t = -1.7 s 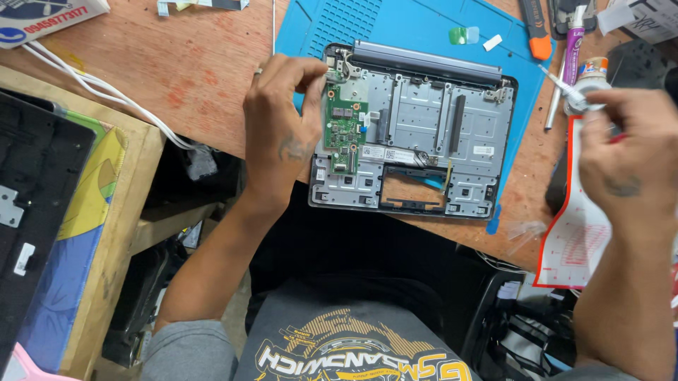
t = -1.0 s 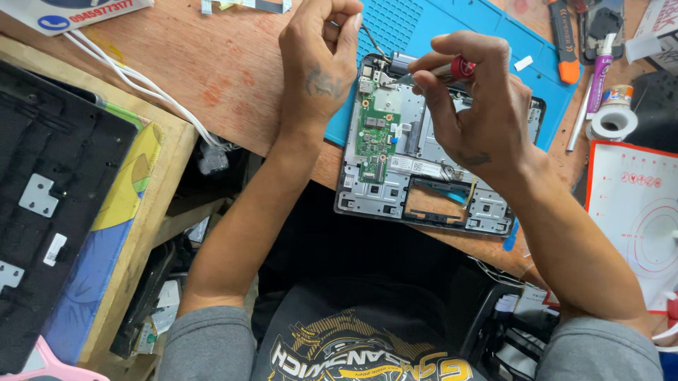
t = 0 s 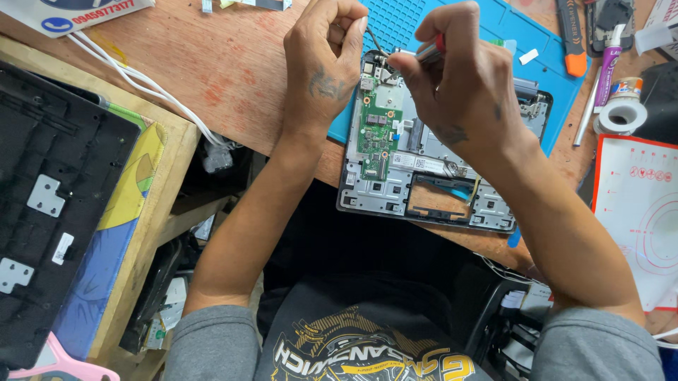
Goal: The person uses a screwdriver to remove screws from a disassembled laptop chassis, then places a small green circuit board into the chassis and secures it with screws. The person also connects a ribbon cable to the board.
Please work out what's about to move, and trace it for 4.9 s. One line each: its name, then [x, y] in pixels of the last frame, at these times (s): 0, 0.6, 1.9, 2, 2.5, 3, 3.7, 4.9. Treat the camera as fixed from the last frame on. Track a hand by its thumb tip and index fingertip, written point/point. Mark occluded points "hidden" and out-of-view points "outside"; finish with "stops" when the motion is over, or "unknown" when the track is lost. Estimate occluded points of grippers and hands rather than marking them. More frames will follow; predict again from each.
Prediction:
silver screwdriver with red cap: [421, 57] [422, 61] [480, 47] [496, 43] [466, 52] [452, 55] [446, 56] [395, 142]
thin black cable with connector: [372, 36] [368, 37] hidden hidden [384, 62] [391, 54] [390, 54] hidden
left hand: [363, 16]/[365, 17] [361, 27]/[363, 24] [406, 85]/[401, 86] [409, 89]/[405, 89] [383, 79]/[386, 65] [385, 63]/[380, 60] [385, 60]/[379, 58] [397, 86]/[396, 73]
right hand: [392, 68]/[432, 40] [414, 85]/[427, 27] [460, 59]/[491, 10] [475, 54]/[511, 18] [446, 61]/[476, 5] [432, 62]/[457, 18] [415, 56]/[454, 21] [412, 87]/[411, 53]

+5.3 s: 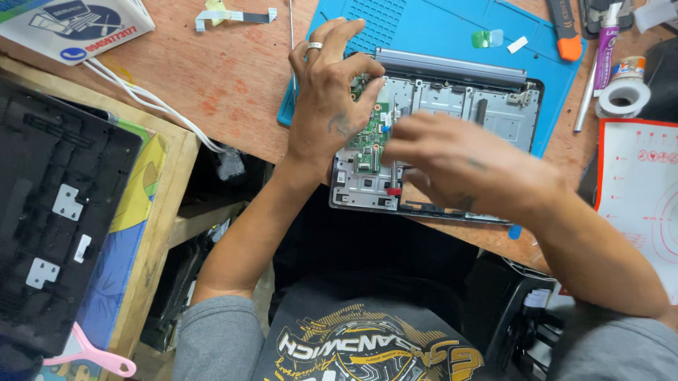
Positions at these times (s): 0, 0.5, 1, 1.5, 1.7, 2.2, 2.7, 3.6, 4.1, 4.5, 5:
silver screwdriver with red cap: [395, 159] [401, 151] [417, 66] [412, 63] [409, 64] [404, 61] [356, 36] hidden hidden hidden [474, 12]
left hand: [382, 83]/[376, 77] [368, 86]/[371, 82] [370, 86]/[369, 79] [373, 87]/[370, 81] [373, 87]/[370, 80] [372, 89]/[373, 81] [373, 86]/[373, 74] [375, 80]/[378, 71] [388, 84]/[391, 69] [374, 79]/[379, 75] [367, 111]/[337, 106]
right hand: [411, 178]/[391, 156] [421, 176]/[399, 170] [412, 67]/[435, 42] [403, 61]/[422, 40] [391, 68]/[414, 44] [391, 67]/[401, 32] [384, 64]/[394, 56] [524, 23]/[518, 25] [548, 13]/[536, 18] unknown

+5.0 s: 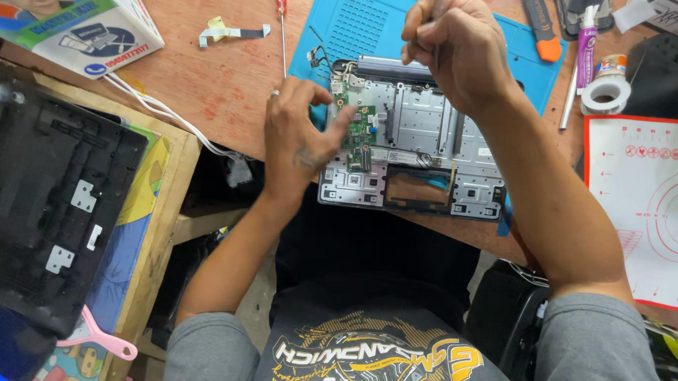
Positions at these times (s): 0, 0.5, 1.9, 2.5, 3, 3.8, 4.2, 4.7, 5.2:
silver screwdriver with red cap: [436, 13] [382, 84] [376, 87] [381, 86] stops
small green circuit board: [358, 127] [352, 123] [352, 124] [343, 122] [344, 115] stops
left hand: [350, 109]/[323, 106] [369, 175]/[353, 138] [370, 161]/[349, 130] [347, 159]/[332, 146] [355, 147]/[337, 139] [355, 133]/[343, 146] [367, 152]/[346, 129] [362, 146]/[343, 129] [362, 143]/[342, 130]
right hand: [425, 30]/[415, 37] [373, 90]/[365, 70] [371, 95]/[371, 76] [378, 89]/[377, 70] stops

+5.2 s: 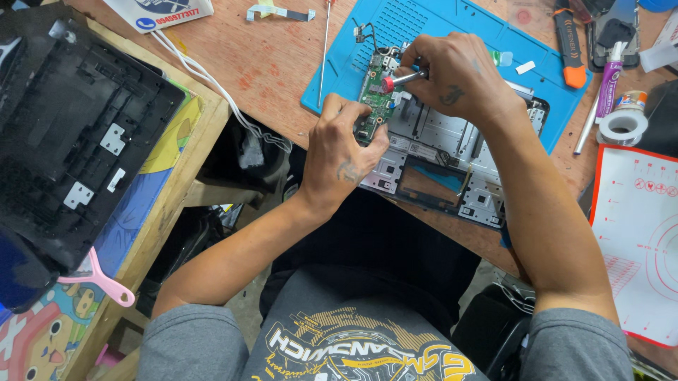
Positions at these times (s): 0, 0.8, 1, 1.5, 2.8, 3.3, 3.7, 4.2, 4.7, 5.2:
silver screwdriver with red cap: [409, 78] [408, 81] [408, 82] [409, 82] [433, 62] [435, 58] [456, 25] [471, 38] [451, 61] [454, 36]
small green circuit board: [376, 99] [380, 102] [380, 106] [377, 106] [387, 109] stops
left hand: [386, 128]/[369, 113] [393, 126]/[368, 109] [392, 129]/[365, 101] [396, 111]/[367, 82] [378, 96]/[375, 76] [389, 94]/[367, 62] [360, 79]/[364, 52] [351, 76]/[360, 53] [352, 75]/[361, 50] [350, 76]/[359, 47]
right hand: [410, 82]/[411, 63] [407, 87]/[409, 66] [407, 88]/[409, 67] [407, 88]/[409, 68] [418, 76]/[434, 53] [420, 72]/[433, 52] [444, 37]/[454, 30] [447, 45]/[482, 3] [438, 68]/[463, 27] [435, 45]/outside

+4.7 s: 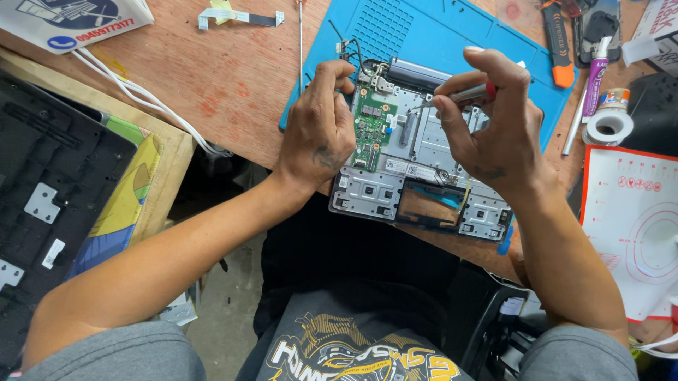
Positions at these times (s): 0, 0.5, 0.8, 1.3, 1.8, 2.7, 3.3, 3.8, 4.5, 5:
silver screwdriver with red cap: [458, 96] [464, 72] [433, 61] [434, 57] [430, 59] [398, 70] [396, 68] [398, 68] [462, 92] [471, 101]
left hand: [336, 99]/[346, 71] [334, 100]/[345, 68] [335, 102]/[344, 64] [335, 102]/[343, 64] [336, 101]/[344, 65] [332, 101]/[341, 65] [330, 102]/[339, 65] [331, 101]/[340, 61] [332, 102]/[341, 57] [339, 104]/[347, 62]
right hand: [439, 98]/[477, 63] [438, 75]/[483, 31] [417, 65]/[454, 16] [414, 59]/[452, 10] [409, 62]/[445, 14] [378, 63]/[390, 42] [379, 64]/[389, 43] [380, 61]/[388, 49] [437, 92]/[463, 91] [450, 100]/[479, 99]

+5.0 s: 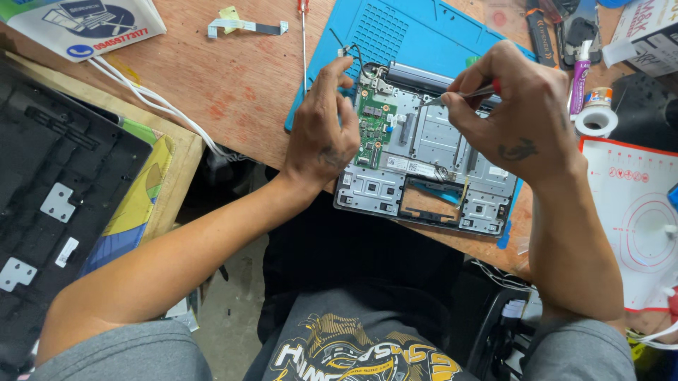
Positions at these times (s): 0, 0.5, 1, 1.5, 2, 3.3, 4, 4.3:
silver screwdriver with red cap: [467, 94] [448, 93] [443, 95] [443, 93] [445, 92] [427, 82] [406, 73] [407, 71]
left hand: [342, 102]/[350, 62] [387, 119]/[381, 99] [382, 115]/[377, 108] [382, 113]/[381, 104] [380, 111]/[383, 101] [351, 98]/[360, 78] [345, 99]/[357, 75] [341, 104]/[357, 72]
right hand: [447, 94]/[475, 91] [428, 92]/[460, 83] [424, 97]/[458, 92] [424, 92]/[457, 87] [425, 91]/[455, 84] [419, 86]/[434, 76] [402, 48]/[416, 45] [397, 56]/[414, 49]

